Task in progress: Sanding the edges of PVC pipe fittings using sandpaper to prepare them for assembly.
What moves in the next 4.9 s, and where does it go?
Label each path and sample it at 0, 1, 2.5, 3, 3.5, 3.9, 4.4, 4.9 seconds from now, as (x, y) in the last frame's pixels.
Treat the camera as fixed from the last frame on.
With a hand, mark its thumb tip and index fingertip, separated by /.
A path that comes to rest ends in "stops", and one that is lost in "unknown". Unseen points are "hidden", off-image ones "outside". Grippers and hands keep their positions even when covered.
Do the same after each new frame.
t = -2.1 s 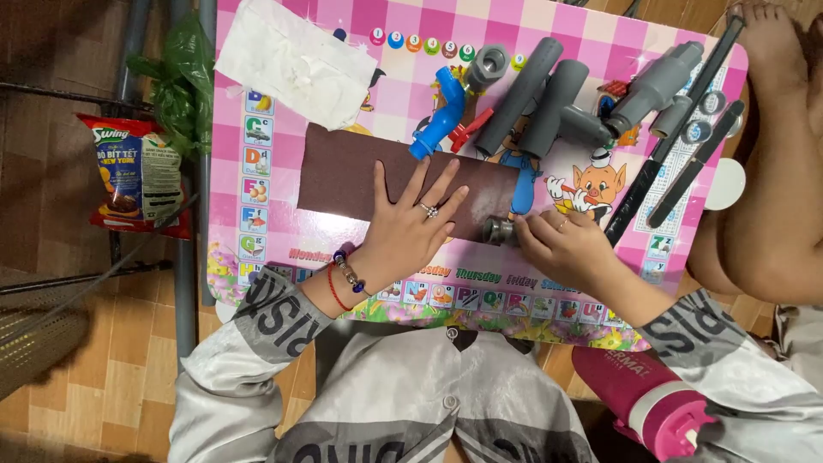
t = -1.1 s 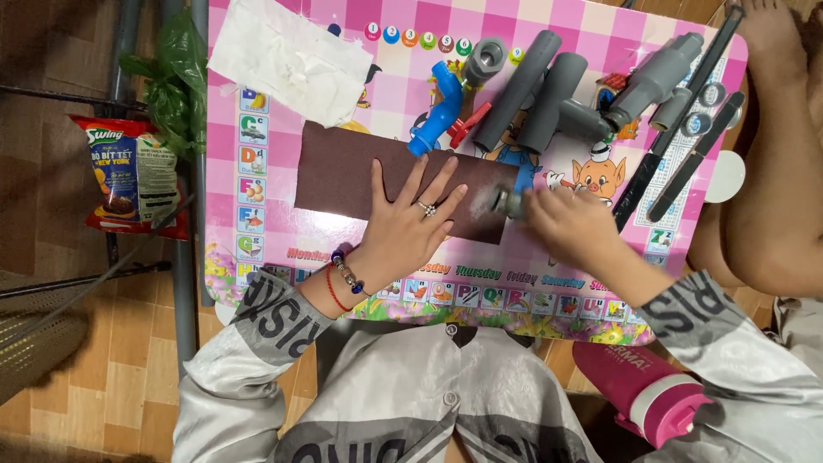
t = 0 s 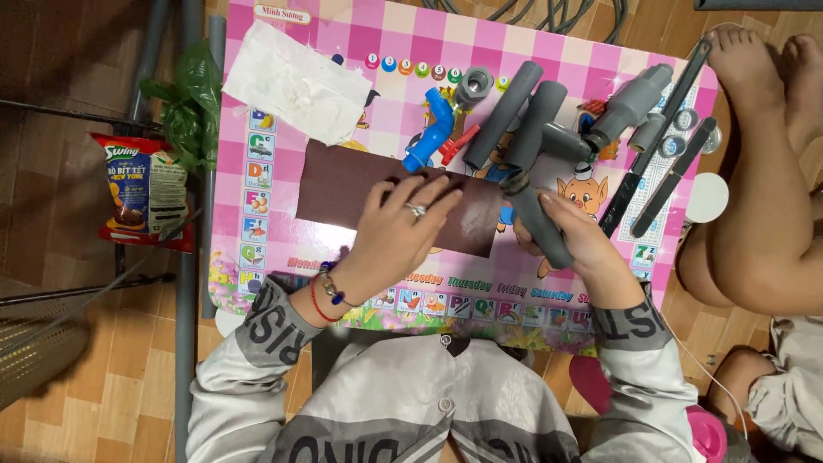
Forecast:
gray PVC pipe with collared end: (536, 220) (524, 224) (508, 211) (499, 236) (505, 215) (514, 196) (524, 210) (541, 204)
white tissue: (297, 82) (350, 94) (349, 105) (349, 105) (349, 105) (349, 105) (349, 105) (391, 124)
blue plastic faucet with red handle: (436, 132) (439, 123) (405, 102) stops
left hand: (445, 215)/(464, 189) (446, 158)/(429, 115) (467, 237)/(477, 178) (465, 235)/(478, 176) (467, 237)/(482, 177) (470, 234)/(483, 176) (473, 240)/(484, 174) (368, 121)/(353, 98)
right hand: (534, 192)/(515, 186) (531, 207)/(511, 200) (510, 223)/(512, 186) (510, 246)/(506, 230) (524, 230)/(519, 211) (524, 207)/(527, 186) (524, 224)/(534, 194) (553, 175)/(527, 169)

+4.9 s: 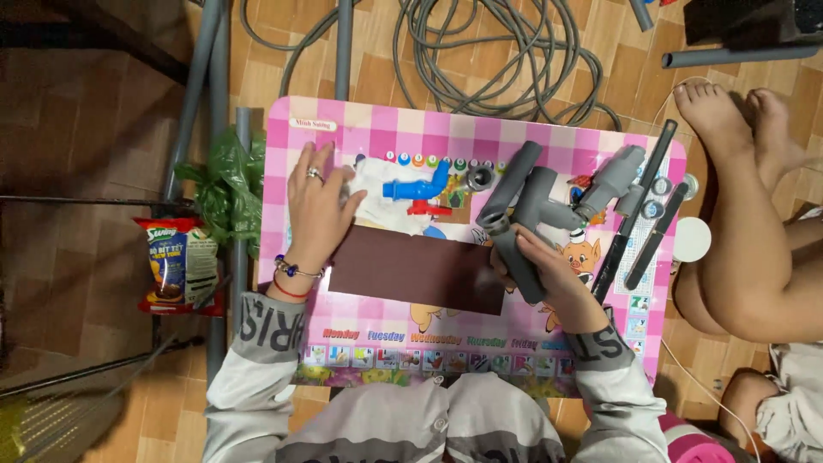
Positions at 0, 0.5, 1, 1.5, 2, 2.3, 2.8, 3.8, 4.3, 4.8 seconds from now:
gray PVC pipe with collared end: (516, 258) (493, 251) (479, 277) (481, 268) (486, 277) (481, 278) (486, 269) (476, 269) (624, 123) hidden
white tissue: (383, 197) (317, 185) (469, 219) (450, 210) (464, 215) (468, 223) (459, 224) (449, 212) (466, 273) hidden
left hand: (364, 194)/(351, 177) (327, 196)/(310, 208) (442, 238)/(468, 233) (427, 226)/(419, 214) (466, 240)/(464, 221) (462, 236)/(462, 228) (438, 223)/(448, 216) (422, 211)/(425, 217) (467, 252)/(477, 234) (554, 401)/(552, 394)
right hand: (524, 234)/(502, 229) (506, 227)/(473, 215) (486, 245)/(459, 218) (490, 243)/(454, 238) (493, 245)/(471, 248) (490, 246)/(459, 245) (497, 238)/(462, 251) (493, 240)/(454, 257) (653, 108)/(618, 100) unknown

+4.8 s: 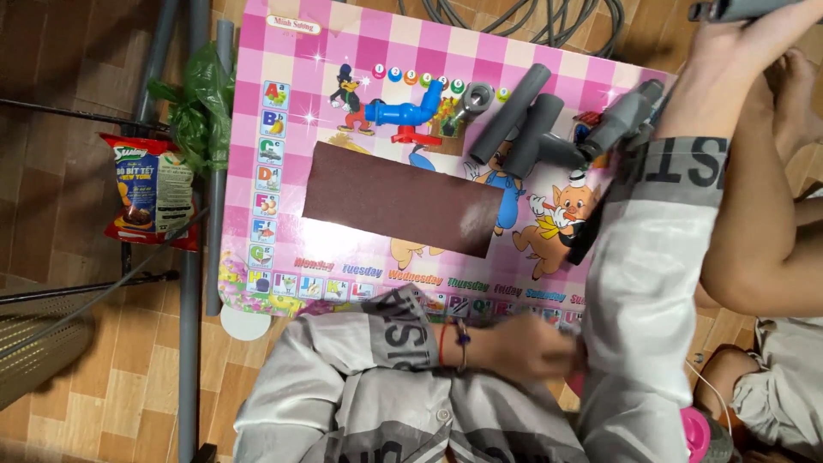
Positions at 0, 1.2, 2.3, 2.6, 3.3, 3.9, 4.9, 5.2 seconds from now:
gray PVC pipe with collared end: hidden (589, 189) (488, 236) (484, 237) (482, 262) (492, 242) (485, 249) (504, 221)
white tissue: hidden (430, 208) hidden hidden (427, 235) (430, 228) stops
left hand: (576, 374)/(570, 365) (456, 212)/(445, 209) (445, 261)/(458, 188) stops

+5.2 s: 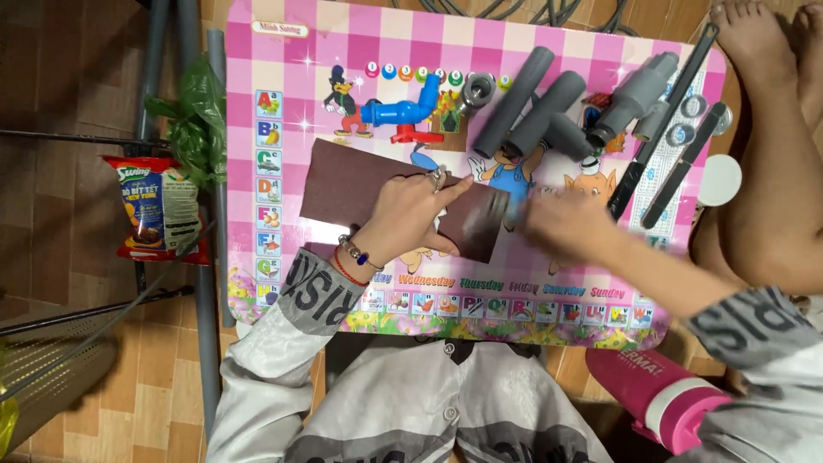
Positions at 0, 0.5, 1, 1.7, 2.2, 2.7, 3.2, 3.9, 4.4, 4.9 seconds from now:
gray PVC pipe with collared end: (512, 210) (503, 217) (496, 233) (585, 192) (535, 196) (505, 212) (496, 208) (494, 203) (492, 213) (498, 225)
white tissue: (438, 220) (440, 222) (438, 220) (441, 220) (456, 181) (460, 173) (462, 180) (467, 185) (471, 188) (460, 188)
left hand: (453, 256)/(469, 179) (454, 256)/(470, 178) (456, 256)/(470, 179) (457, 258)/(473, 180) (440, 183)/(444, 130) (461, 174)/(461, 158) (461, 173)/(479, 156) (457, 165)/(484, 150) (486, 188)/(487, 173) (447, 159)/(461, 154)
right hand: (529, 216)/(535, 213) (525, 229)/(526, 230) (530, 232)/(529, 234) (599, 181)/(595, 162) (556, 180)/(521, 173) (527, 199)/(497, 194) (518, 199)/(493, 191) (509, 192)/(493, 180) (493, 213)/(489, 196) (521, 211)/(491, 211)

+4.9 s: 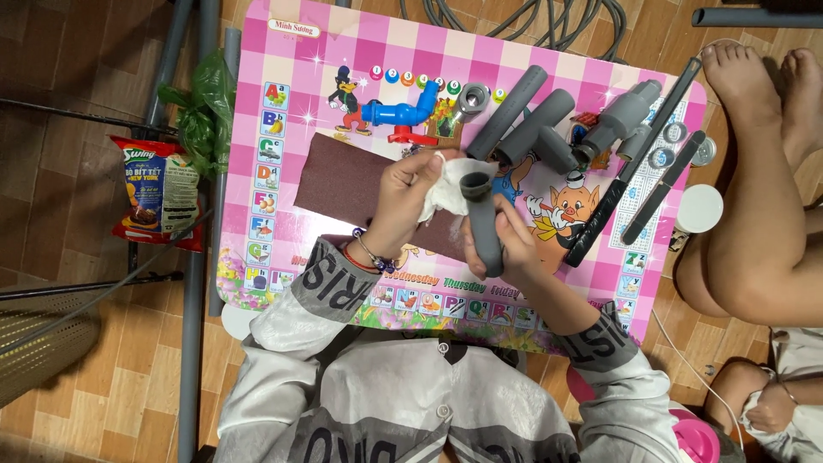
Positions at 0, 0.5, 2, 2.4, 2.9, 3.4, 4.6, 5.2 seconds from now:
gray PVC pipe with collared end: (484, 225) (489, 206) (493, 219) (477, 252) (511, 199) (550, 195) (505, 218) (540, 221)
brown sandpaper sheet: (387, 195) (387, 195) (387, 195) (387, 195) (387, 195) (387, 195) (387, 195) (405, 205)
white tissue: (449, 186) (437, 195) (438, 210) (437, 207) (439, 207) (341, 129) (466, 283) (465, 292)
left hand: (438, 158)/(451, 155) (422, 150)/(461, 162) (439, 256)/(438, 184) (439, 253)/(437, 183) (440, 254)/(439, 183) (370, 113)/(344, 121) (473, 297)/(466, 286) (472, 306)/(463, 298)
right hand: (506, 213)/(478, 211) (488, 217)/(486, 195) (502, 235)/(491, 212) (503, 252)/(488, 235) (525, 222)/(520, 197) (565, 187)/(541, 172) (490, 227)/(504, 210) (494, 233)/(510, 232)

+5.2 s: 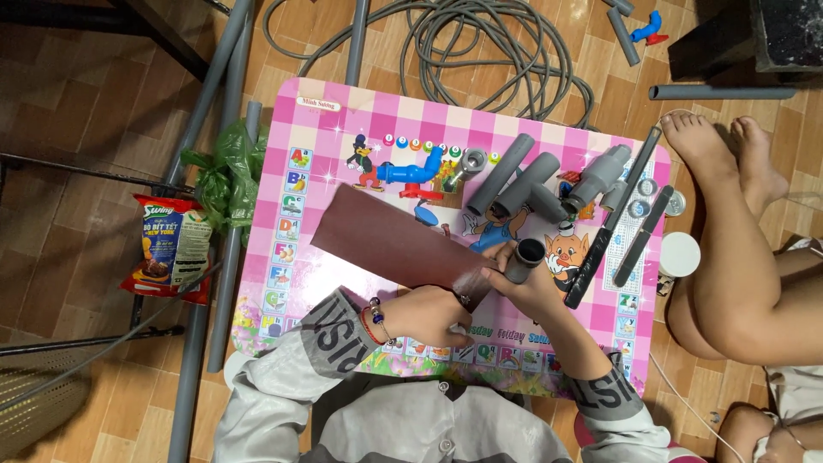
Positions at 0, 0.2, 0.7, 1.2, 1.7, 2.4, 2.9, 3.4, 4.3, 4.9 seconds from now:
gray PVC pipe with collared end: (523, 261) (563, 260) (575, 247) (555, 251) (496, 254) (506, 250) (486, 262) (508, 242) (502, 246) (513, 243)
brown sandpaper sheet: (401, 244) (417, 242) (459, 235) (405, 215) (408, 222) (414, 212) (415, 207) (420, 215) (410, 205) (412, 207)
white tissue: (458, 329) (468, 333) (456, 303) hidden hidden (436, 291) (433, 289) (437, 305) (434, 291) (436, 300)
left hand: (465, 342)/(456, 336) (482, 347)/(473, 340) (485, 322)/(489, 281) (445, 265)/(439, 237) (440, 263)/(447, 239) (450, 262)/(464, 270) (453, 259)/(452, 288) (462, 269)/(457, 302) (449, 259)/(454, 284) (459, 261)/(458, 300)
right hand: (482, 273)/(497, 272) (508, 265)/(529, 265) (535, 263)/(551, 262) (537, 243)/(528, 245) (500, 269)/(489, 233) (494, 266)/(506, 231) (484, 275)/(490, 243) (504, 254)/(516, 218) (495, 258)/(510, 230) (503, 255)/(518, 227)

